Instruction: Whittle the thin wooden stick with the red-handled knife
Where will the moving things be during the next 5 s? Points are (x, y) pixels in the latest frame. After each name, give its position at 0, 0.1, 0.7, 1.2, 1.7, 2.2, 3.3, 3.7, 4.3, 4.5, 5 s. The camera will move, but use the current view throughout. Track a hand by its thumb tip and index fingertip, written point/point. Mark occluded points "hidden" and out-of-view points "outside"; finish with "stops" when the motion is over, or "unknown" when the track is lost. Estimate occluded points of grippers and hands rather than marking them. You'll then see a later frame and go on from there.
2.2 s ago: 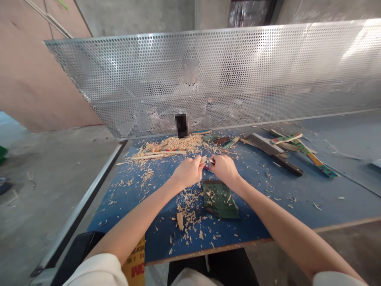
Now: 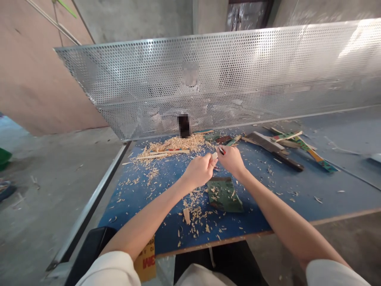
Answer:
thin wooden stick: (201, 168) (200, 168) (198, 169) (197, 168) (190, 166) (193, 167) (196, 170) (196, 171) (190, 166) (189, 165) (192, 159)
red-handled utility knife: (224, 153) (223, 155) (221, 159) (218, 160) (217, 161) (217, 160) (220, 157) (221, 157) (218, 145) (218, 151) (216, 155)
left hand: (216, 159)/(211, 167) (214, 158)/(209, 167) (213, 158)/(209, 167) (211, 160)/(209, 166) (207, 162)/(204, 164) (206, 160)/(204, 165) (208, 150)/(207, 158) (208, 152)/(208, 159) (196, 153)/(198, 154) (198, 158)/(195, 156) (199, 160)/(197, 153)
right hand: (219, 149)/(219, 156) (217, 151)/(218, 158) (216, 157)/(216, 161) (214, 157)/(215, 162) (214, 161)/(213, 164) (213, 160)/(213, 163) (215, 156)/(215, 159) (215, 156)/(216, 161) (215, 148)/(214, 145) (212, 151)/(210, 150) (212, 154)/(213, 159)

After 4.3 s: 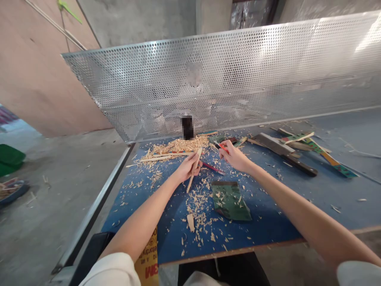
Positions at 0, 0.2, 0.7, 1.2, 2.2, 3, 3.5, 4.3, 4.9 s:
thin wooden stick: (194, 169) (193, 168) (196, 162) (200, 161) (200, 161) (200, 161) (203, 162) stops
red-handled utility knife: (224, 148) (224, 154) (221, 158) (217, 163) (225, 156) (218, 161) stops
left hand: (201, 155)/(202, 157) (203, 161)/(199, 159) (204, 163)/(201, 155) (209, 161)/(208, 162) (204, 159)/(205, 162) (206, 160)/(207, 161) (209, 159)/(210, 162) unknown
right hand: (220, 151)/(219, 147) (217, 154)/(215, 152) (217, 157)/(218, 162) (212, 164)/(216, 167) (220, 156)/(221, 159) (212, 161)/(218, 163) (218, 155)/(223, 165) (220, 154)/(225, 162) (217, 154)/(222, 162)

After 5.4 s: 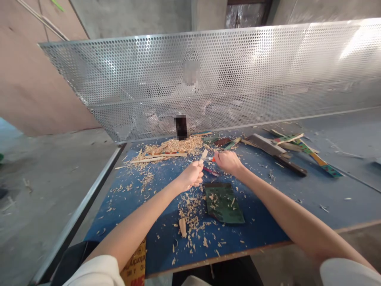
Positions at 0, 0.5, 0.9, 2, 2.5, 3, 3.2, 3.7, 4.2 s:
red-handled utility knife: (215, 160) (212, 162) (210, 160) (212, 157) (212, 159) (210, 160) (211, 160) (214, 160) (223, 153)
right hand: (215, 153)/(219, 161) (212, 155)/(216, 164) (211, 154)/(215, 163) (214, 152)/(217, 160) (213, 153)/(217, 161) (209, 162)/(211, 159) (211, 162)/(211, 159) (212, 162)/(216, 168) (213, 157)/(224, 163)

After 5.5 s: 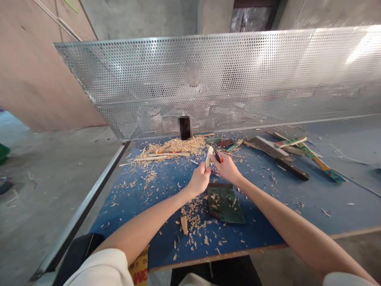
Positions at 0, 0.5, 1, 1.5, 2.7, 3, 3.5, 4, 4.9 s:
thin wooden stick: (207, 165) (204, 165) (202, 170) (203, 172) (203, 164) (203, 164) (205, 165) (205, 166) (204, 168)
left hand: (211, 167)/(208, 171) (211, 163)/(207, 167) (209, 165)/(205, 168) (209, 159)/(208, 169) (206, 167)/(205, 167) (207, 168)/(205, 166) (210, 167)/(208, 168) (208, 168)/(208, 169) (210, 164)/(208, 171)
right hand: (211, 156)/(213, 161) (214, 163)/(218, 168) (211, 165)/(214, 164) (213, 161)/(216, 165) (216, 159)/(217, 161) (219, 157)/(218, 158) (210, 158)/(213, 164) (209, 162)/(209, 164) (211, 156)/(210, 158)

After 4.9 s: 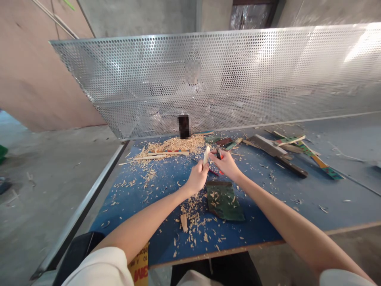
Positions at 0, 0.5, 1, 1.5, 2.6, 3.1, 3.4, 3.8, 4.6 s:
thin wooden stick: (203, 167) (204, 169) (202, 168) (202, 171) (203, 172) (202, 173) (216, 185) (208, 172) (200, 166)
red-handled utility knife: (219, 156) (220, 158) (219, 159) (217, 161) (218, 158) (219, 156) (242, 148) (233, 152) (224, 172)
left hand: (209, 163)/(207, 169) (212, 163)/(210, 168) (209, 162)/(209, 167) (211, 163)/(207, 169) (212, 165)/(208, 168) (216, 169)/(211, 171) (229, 175)/(227, 182) (219, 168)/(217, 168) (214, 161)/(211, 164)
right hand: (210, 154)/(210, 157) (209, 158)/(210, 161) (214, 158)/(218, 163) (215, 161)/(216, 161) (217, 159)/(217, 159) (221, 156)/(222, 158) (236, 148)/(239, 152) (223, 145)/(223, 154) (215, 153)/(217, 172)

